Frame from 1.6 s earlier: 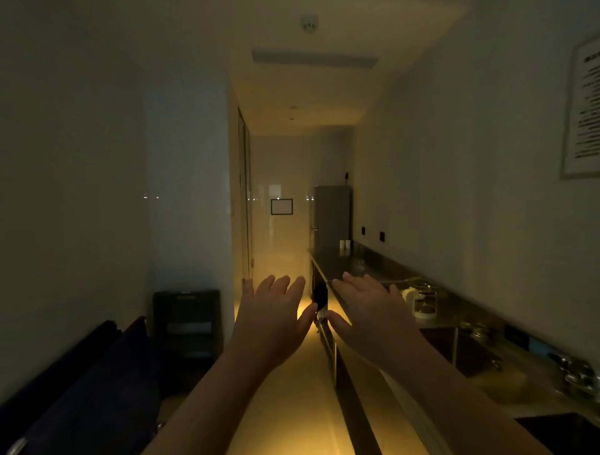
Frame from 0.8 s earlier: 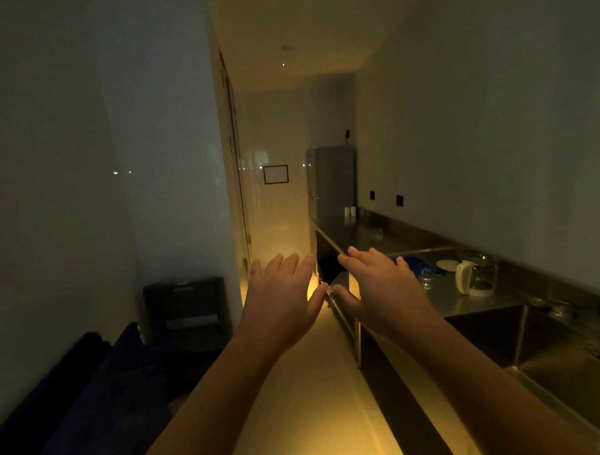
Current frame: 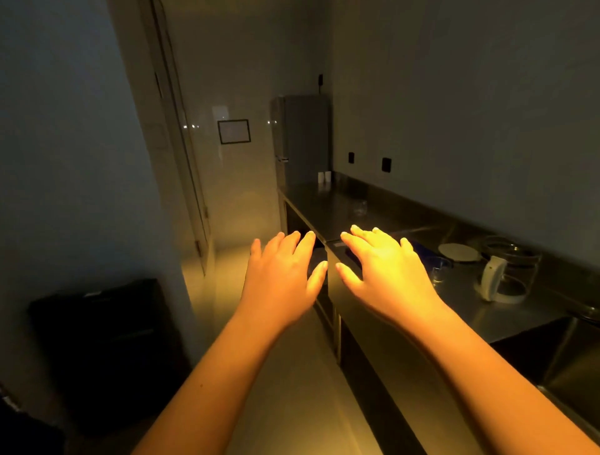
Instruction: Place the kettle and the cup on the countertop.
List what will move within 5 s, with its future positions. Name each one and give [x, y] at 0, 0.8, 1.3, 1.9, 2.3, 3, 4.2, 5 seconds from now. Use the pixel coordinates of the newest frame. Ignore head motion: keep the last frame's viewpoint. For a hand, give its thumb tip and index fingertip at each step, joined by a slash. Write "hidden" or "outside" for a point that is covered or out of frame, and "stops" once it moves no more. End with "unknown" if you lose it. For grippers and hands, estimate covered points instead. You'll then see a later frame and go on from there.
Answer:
left hand: [326, 253]/[315, 218] [294, 207]/[295, 193] [340, 196]/[341, 185] [371, 195]/[376, 185] [373, 196]/[380, 189] [396, 211]/[404, 206] [446, 248]/[455, 242] [460, 257]/[467, 253]
right hand: [332, 256]/[338, 220] [295, 209]/[303, 194] [340, 200]/[347, 189] [371, 198]/[381, 189] [374, 201]/[385, 194] [397, 218]/[409, 210] [444, 245]/[458, 239] [450, 257]/[466, 251]

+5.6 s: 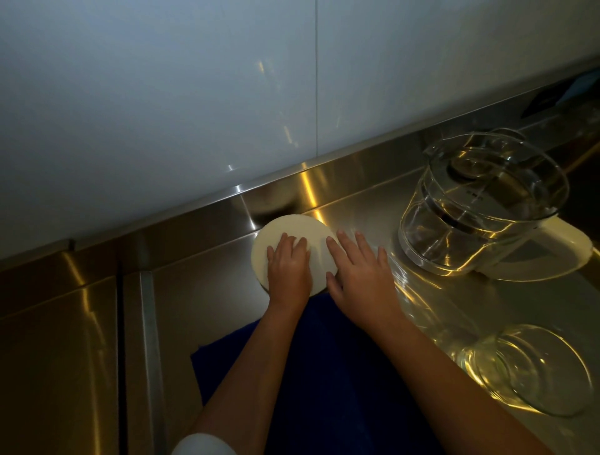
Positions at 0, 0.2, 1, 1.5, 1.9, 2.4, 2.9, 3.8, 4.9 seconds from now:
round white kettle lid: [293, 253] [292, 252] [261, 367] [246, 368] [240, 372] [234, 374] stops
glass kettle with white handle: [479, 205] [479, 205] [479, 205] [479, 205] [479, 205] [479, 205] [479, 205] [479, 205] [467, 202]
left hand: [302, 260]/[300, 248] [301, 267]/[300, 246] [271, 393]/[267, 358] [257, 402]/[254, 367] [252, 380]/[246, 350] [284, 414]/[274, 371] [371, 409]/[361, 363] [531, 258]/[526, 213] [523, 236]/[522, 231]
right hand: [330, 280]/[333, 243] [329, 285]/[331, 246] [296, 387]/[293, 336] [273, 398]/[270, 347] [271, 393]/[271, 339] [309, 431]/[313, 366] [405, 415]/[416, 342] [559, 261]/[564, 210] [531, 276]/[546, 222]

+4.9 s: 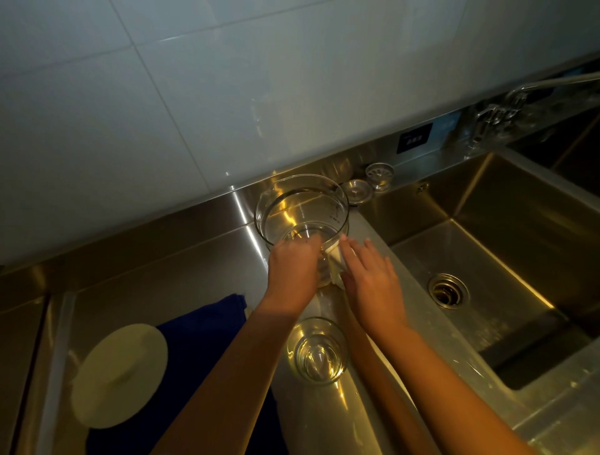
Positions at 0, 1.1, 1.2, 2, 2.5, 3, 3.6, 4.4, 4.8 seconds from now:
glass kettle with white handle: [304, 225] [237, 245] [225, 250] [186, 305] [184, 317] [185, 316] [189, 305] [183, 309] [168, 321]
left hand: [318, 250]/[320, 246] [242, 259]/[245, 257] [228, 264]/[231, 261] [162, 339]/[161, 337] [162, 349]/[146, 328] [164, 340]/[165, 313] [164, 326]/[161, 304] [146, 348]/[120, 343] [122, 350]/[112, 324]
right hand: [345, 281]/[344, 239] [276, 274]/[269, 218] [266, 275]/[259, 218] [197, 332]/[171, 296] [194, 343]/[164, 308] [202, 336]/[181, 304] [223, 307]/[179, 275] [174, 330]/[138, 299] [163, 327]/[120, 297]

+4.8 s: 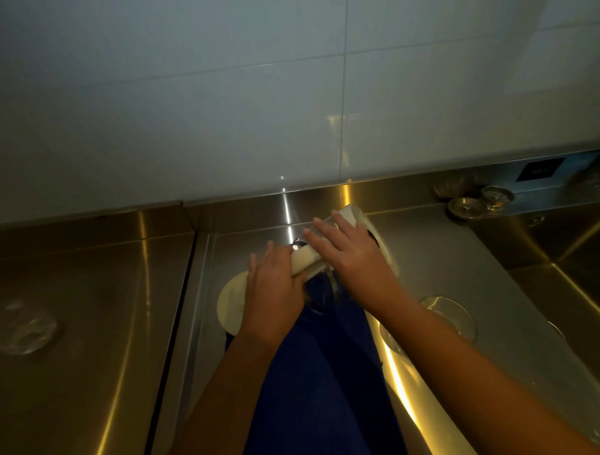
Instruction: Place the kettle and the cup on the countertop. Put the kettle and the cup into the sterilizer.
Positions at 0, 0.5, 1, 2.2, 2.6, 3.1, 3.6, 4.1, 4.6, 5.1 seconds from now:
glass kettle with white handle: [333, 260] [330, 262] [343, 256] [323, 267] stops
left hand: [303, 269]/[297, 249] [298, 270]/[302, 239] [302, 264]/[300, 240] [267, 285]/[266, 267] [316, 288]/[298, 232] [325, 299]/[322, 244] [318, 314]/[318, 264] [346, 376]/[354, 321] [422, 378]/[417, 318] [452, 359]/[429, 300]
right hand: [326, 264]/[310, 230] [322, 283]/[331, 226] [338, 269]/[334, 218] [329, 312]/[319, 263] [336, 306]/[332, 255] [330, 308]/[327, 255] [343, 310]/[349, 255] [356, 344]/[365, 293] [429, 359]/[445, 304] [449, 354]/[468, 295]

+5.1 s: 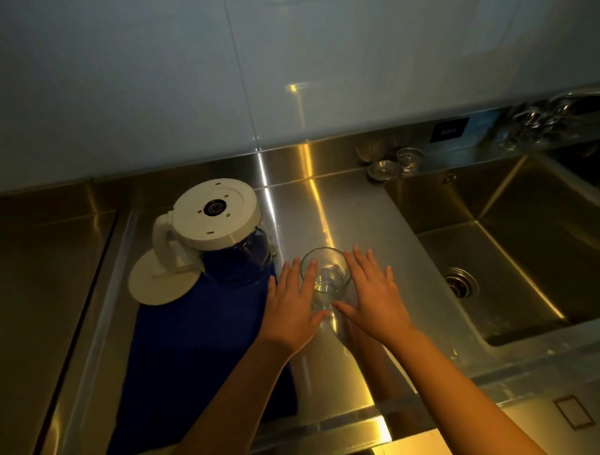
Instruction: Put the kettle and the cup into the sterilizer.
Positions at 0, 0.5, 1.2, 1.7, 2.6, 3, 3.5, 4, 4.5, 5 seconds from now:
clear glass cup: [325, 275] [328, 270] [311, 274] [227, 315] [225, 327] [221, 331] [226, 337] [221, 327] [225, 325] [232, 323]
left hand: [331, 301]/[311, 250] [342, 288]/[310, 253] [318, 294]/[295, 246] [236, 335]/[210, 277] [241, 336]/[227, 277] [223, 336]/[205, 289] [222, 351]/[214, 306] [233, 346]/[219, 294] [243, 341]/[228, 300] [246, 349]/[230, 303]
right hand: [327, 296]/[346, 243] [322, 297]/[337, 242] [302, 302]/[319, 245] [213, 350]/[238, 279] [207, 354]/[217, 294] [230, 356]/[233, 300] [240, 350]/[231, 308] [220, 343]/[201, 293] [218, 351]/[210, 286] [231, 350]/[242, 282]

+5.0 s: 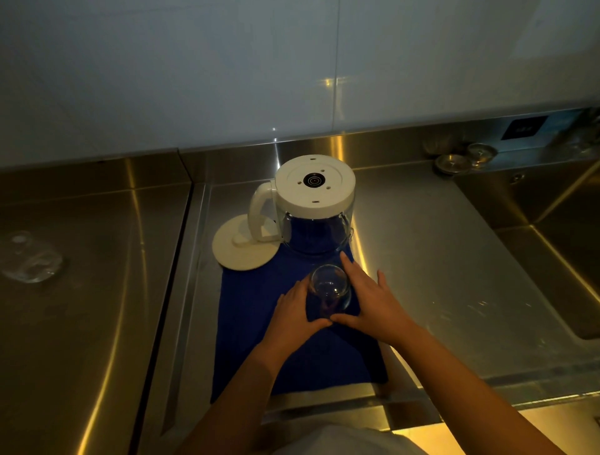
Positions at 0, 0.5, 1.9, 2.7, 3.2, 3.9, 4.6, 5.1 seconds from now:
clear glass cup: [329, 290] [325, 289] [318, 278] stops
left hand: [336, 317]/[318, 274] [329, 315]/[315, 276] [313, 304]/[291, 266] [307, 311]/[292, 272] [291, 318]/[282, 279] [281, 358]/[275, 313] [249, 426]/[233, 367] [160, 382]/[157, 331]
right hand: [328, 314]/[345, 251] [324, 316]/[331, 264] [319, 307]/[335, 256] [323, 313]/[339, 264] [318, 321]/[336, 277] [299, 366]/[310, 313] [252, 429]/[259, 363] [154, 375]/[181, 321]

